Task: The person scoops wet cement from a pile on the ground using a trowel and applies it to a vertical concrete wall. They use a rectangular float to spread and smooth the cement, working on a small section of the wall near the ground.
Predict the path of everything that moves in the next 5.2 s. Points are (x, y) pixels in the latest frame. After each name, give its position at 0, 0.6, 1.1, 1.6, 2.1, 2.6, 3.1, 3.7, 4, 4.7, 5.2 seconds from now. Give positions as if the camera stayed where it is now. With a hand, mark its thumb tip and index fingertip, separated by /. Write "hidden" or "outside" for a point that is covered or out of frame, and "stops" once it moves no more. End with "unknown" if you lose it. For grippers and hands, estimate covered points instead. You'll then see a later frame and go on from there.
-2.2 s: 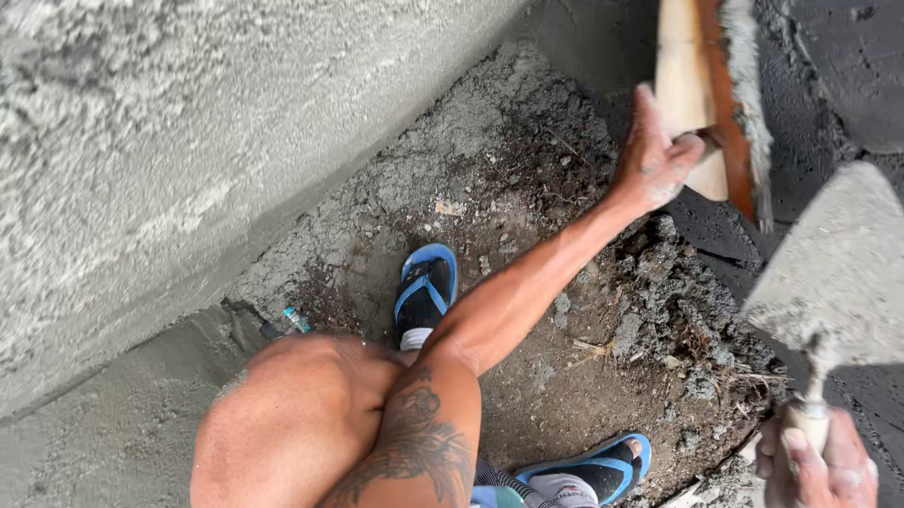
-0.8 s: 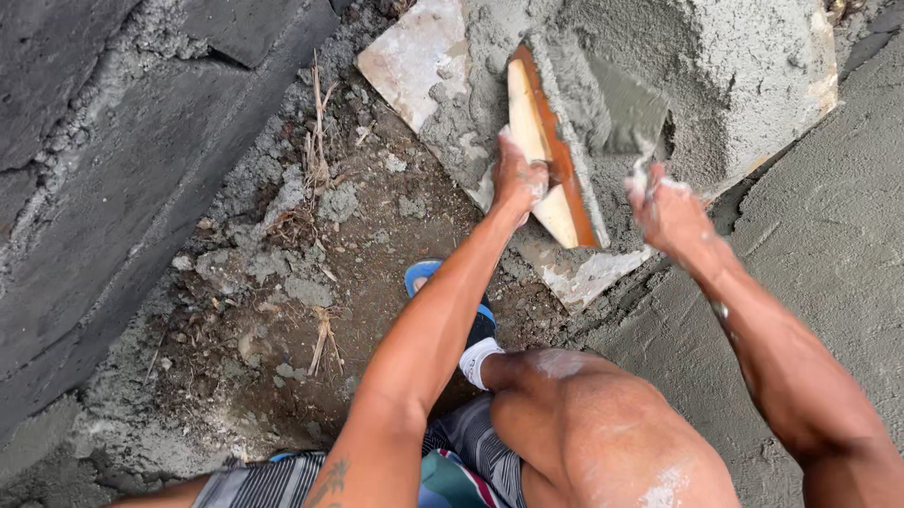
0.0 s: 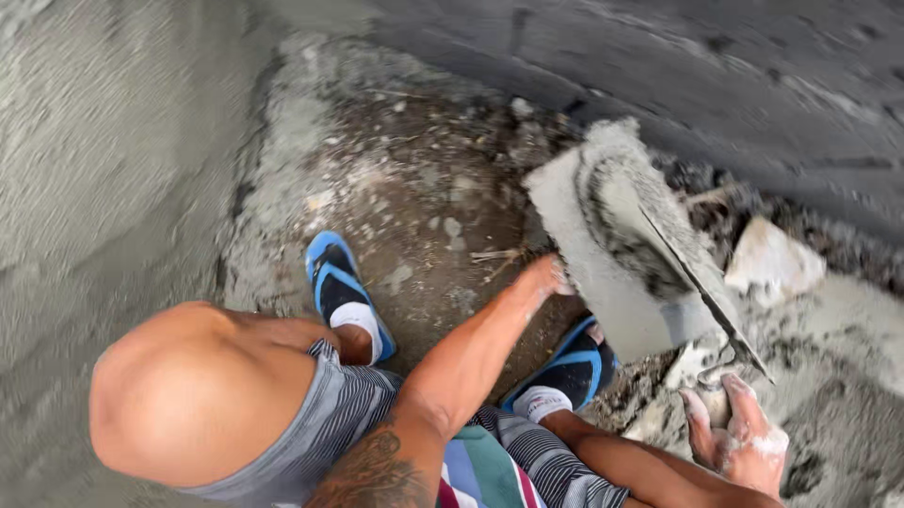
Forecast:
orange rectangular float with wooden handle: (621, 247) (356, 28) outside outside outside (721, 184) (681, 366) (663, 436) (677, 443) (671, 343) (533, 185)
pointed metal trowel: (702, 289) (672, 144) (719, 143) (697, 140) (708, 130) (756, 372) outside outside (703, 472) (750, 384) (730, 116)
left hand: (596, 250)/(606, 239) (370, 46)/(363, 24) (382, 9)/(328, 22) outside outside (653, 247)/(681, 182) (668, 369)/(707, 345) (655, 428)/(675, 402) (668, 434)/(685, 403) (670, 344)/(677, 346) (528, 190)/(548, 191)
right hand: (692, 393)/(729, 379) (659, 280)/(689, 254) (676, 285)/(701, 279) (670, 270)/(685, 276) (676, 260)/(687, 270) (670, 364)/(686, 348) outside outside (662, 491)/(644, 486) (697, 479)/(719, 476) (712, 286)/(736, 289)

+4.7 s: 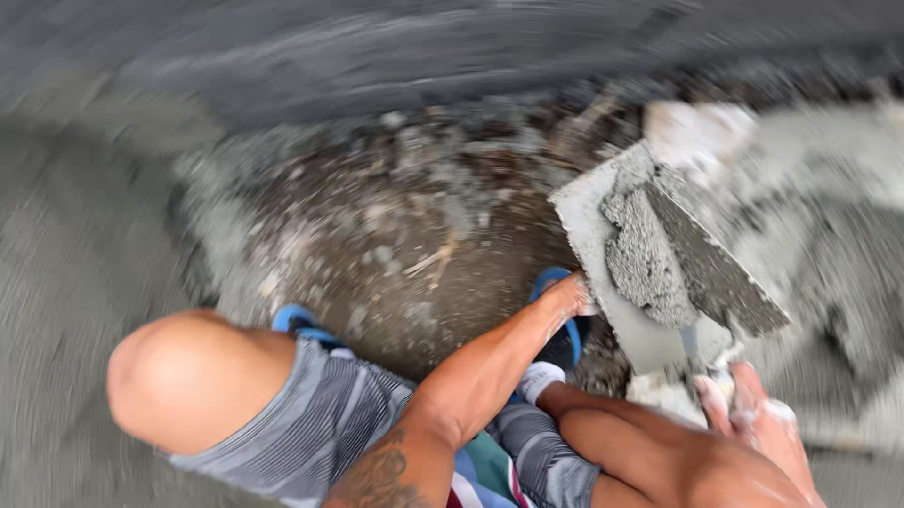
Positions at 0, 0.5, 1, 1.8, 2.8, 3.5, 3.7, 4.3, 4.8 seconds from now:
orange rectangular float with wooden handle: (636, 261) (431, 182) (194, 114) (129, 31) outside (595, 231) (651, 249) (664, 288) (649, 306)
pointed metal trowel: (713, 268) (516, 46) (474, 54) (478, 63) (472, 57) (753, 312) (740, 389) (781, 372) (742, 326)
left hand: (632, 263)/(645, 261) (428, 189)/(447, 181) (209, 128)/(184, 125) (109, 67)/(84, 88) outside (620, 245)/(613, 227) (669, 259)/(660, 244) (666, 281)/(663, 284) (647, 303)/(662, 282)
right hand: (701, 384)/(726, 371) (586, 204)/(612, 195) (547, 197)/(567, 193) (548, 191)/(560, 199) (557, 175)/(558, 185) (695, 377)/(711, 367) (672, 434)/(686, 431) (704, 429)/(722, 428) (682, 393)/(693, 394)

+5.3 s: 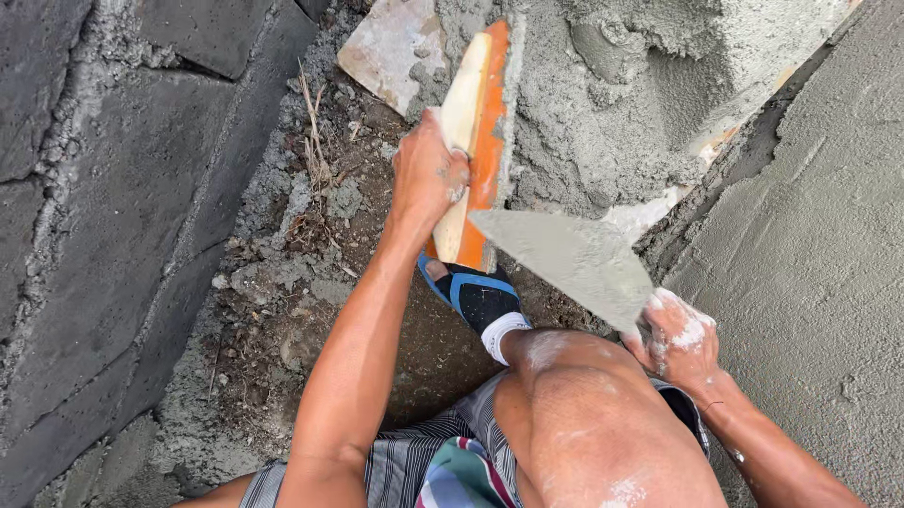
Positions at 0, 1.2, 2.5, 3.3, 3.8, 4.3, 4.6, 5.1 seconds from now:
orange rectangular float with wooden handle: (477, 144) (451, 131) (487, 188) (340, 150) (435, 146) (514, 161) (483, 145) (474, 150)
pointed metal trowel: (579, 261) (644, 152) (595, 183) (462, 160) (707, 163) (620, 140) (630, 136) (613, 137)
left hand: (454, 151)/(440, 124) (451, 131)/(445, 88) (482, 215)/(503, 205) (339, 180)/(311, 173) (442, 175)/(435, 143) (512, 171)/(498, 139) (486, 159)/(474, 134) (480, 164)/(460, 120)
right hand: (622, 320)/(636, 301) (652, 252)/(665, 231) (657, 226)/(665, 212) (491, 253)/(496, 224) (660, 267)/(668, 245) (602, 232)/(616, 200) (624, 258)/(645, 227) (595, 258)/(612, 230)

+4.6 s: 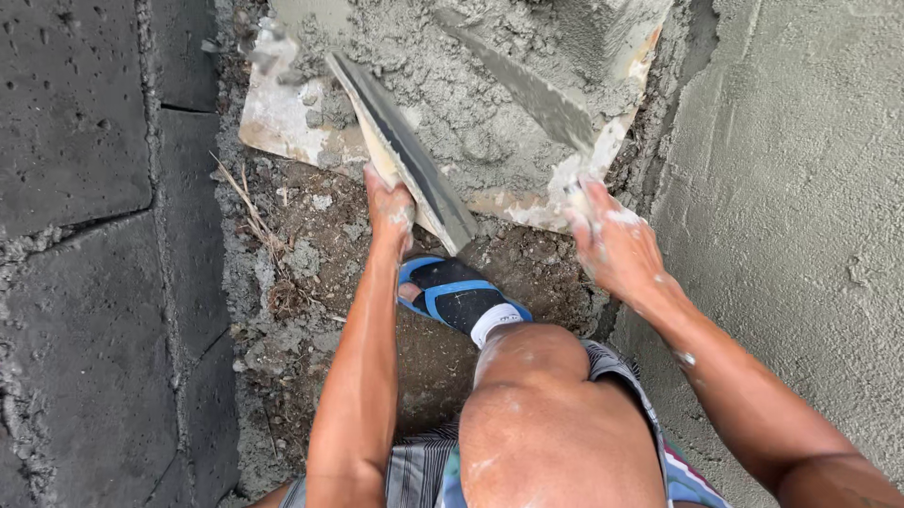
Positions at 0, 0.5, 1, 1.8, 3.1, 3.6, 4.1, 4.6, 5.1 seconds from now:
orange rectangular float with wooden handle: (403, 155) (396, 163) (294, 215) (295, 247) (379, 139) (421, 128) (404, 190) (303, 351) outside
pointed metal trowel: (530, 92) (524, 93) (341, 113) (389, 191) hidden (444, 60) (419, 163) (179, 237) (144, 331)
left hand: (410, 167)/(390, 148) (405, 175)/(373, 140) (293, 222)/(263, 205) (309, 258)/(290, 244) (394, 147)/(359, 133) (429, 152)/(385, 146) (431, 188)/(418, 179) (308, 356)/(301, 342) outside
right hand: (572, 215)/(583, 174) (554, 220)/(562, 184) (383, 204)/(383, 147) (458, 278)/(451, 226) unknown

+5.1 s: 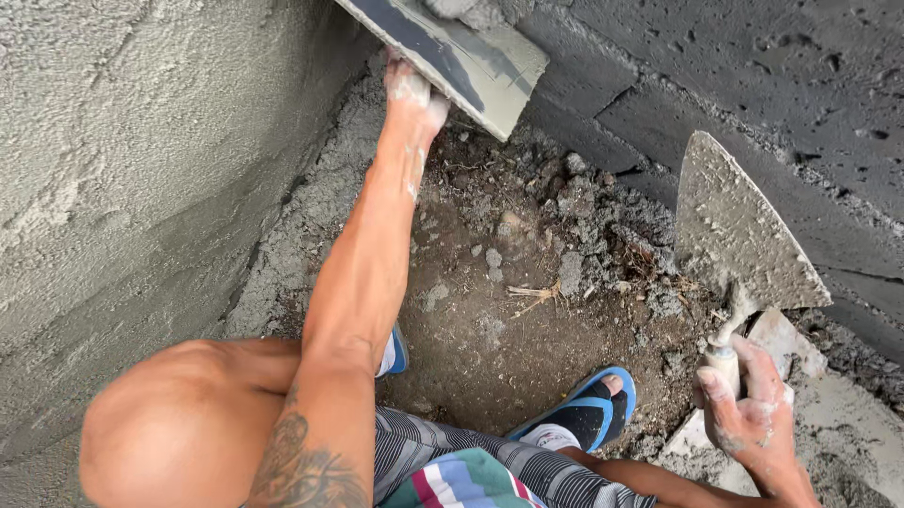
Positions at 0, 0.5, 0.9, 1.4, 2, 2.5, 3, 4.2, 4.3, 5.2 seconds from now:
orange rectangular float with wooden handle: (445, 42) outside outside outside outside (871, 73) (582, 278) (460, 110) (462, 101) (467, 70)
pointed metal trowel: (742, 237) (725, 233) (714, 231) (710, 232) (715, 225) (712, 249) (711, 371) (681, 364) (676, 368) (661, 350)
left hand: (421, 41)/(424, 17) outside outside outside outside (771, 98)/(743, 6) (595, 305)/(585, 279) (486, 112)/(457, 94) (488, 107)/(454, 87) (491, 93)/(450, 62)
right hand: (703, 369)/(722, 340) (699, 362)/(708, 338) (694, 356)/(701, 334) (687, 354)/(689, 335) (690, 343)/(689, 327) (685, 344)/(677, 329) (670, 461)/(683, 440) (653, 460)/(660, 450) (650, 464)/(648, 456) (647, 443)/(639, 437)

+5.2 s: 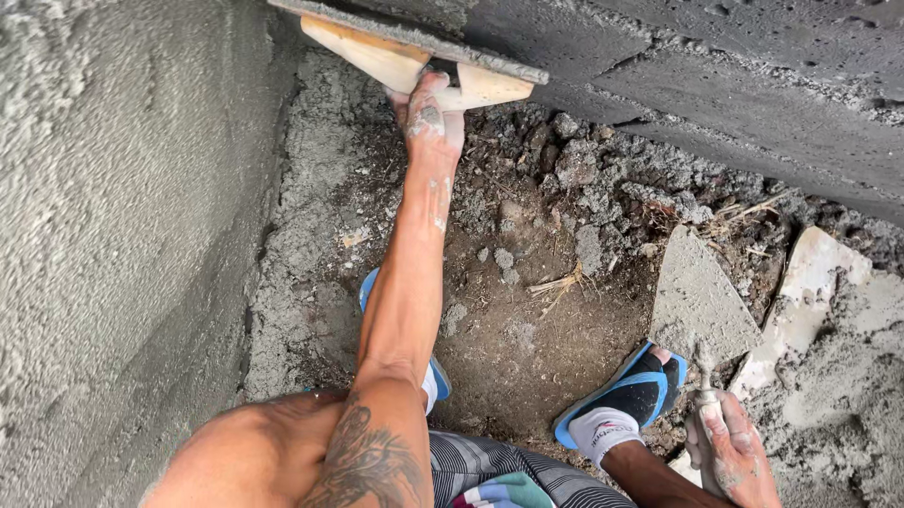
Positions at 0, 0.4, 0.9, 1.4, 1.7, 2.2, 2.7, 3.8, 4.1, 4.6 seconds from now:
orange rectangular float with wooden handle: (412, 49) (451, 13) outside (429, 106) (400, 56) (421, 14) outside (767, 419) (746, 425) (725, 412)
pointed metal trowel: (698, 303) (693, 290) (688, 271) (681, 269) (706, 286) (693, 277) (684, 265) outside outside outside
left hand: (450, 73)/(389, 43) (443, 32)/(385, 4) outside (452, 108)/(410, 95) (419, 42)/(394, 39) (402, 5)/outside outside (765, 435)/(781, 405) (747, 441)/(761, 414) (719, 423)/(731, 396)
right hand: (706, 406)/(694, 397) (700, 386)/(685, 380) (699, 360)/(681, 355) (692, 351)/(674, 345) (714, 359)/(693, 353) (700, 356)/(680, 352) (694, 349)/(679, 343) outside outside outside

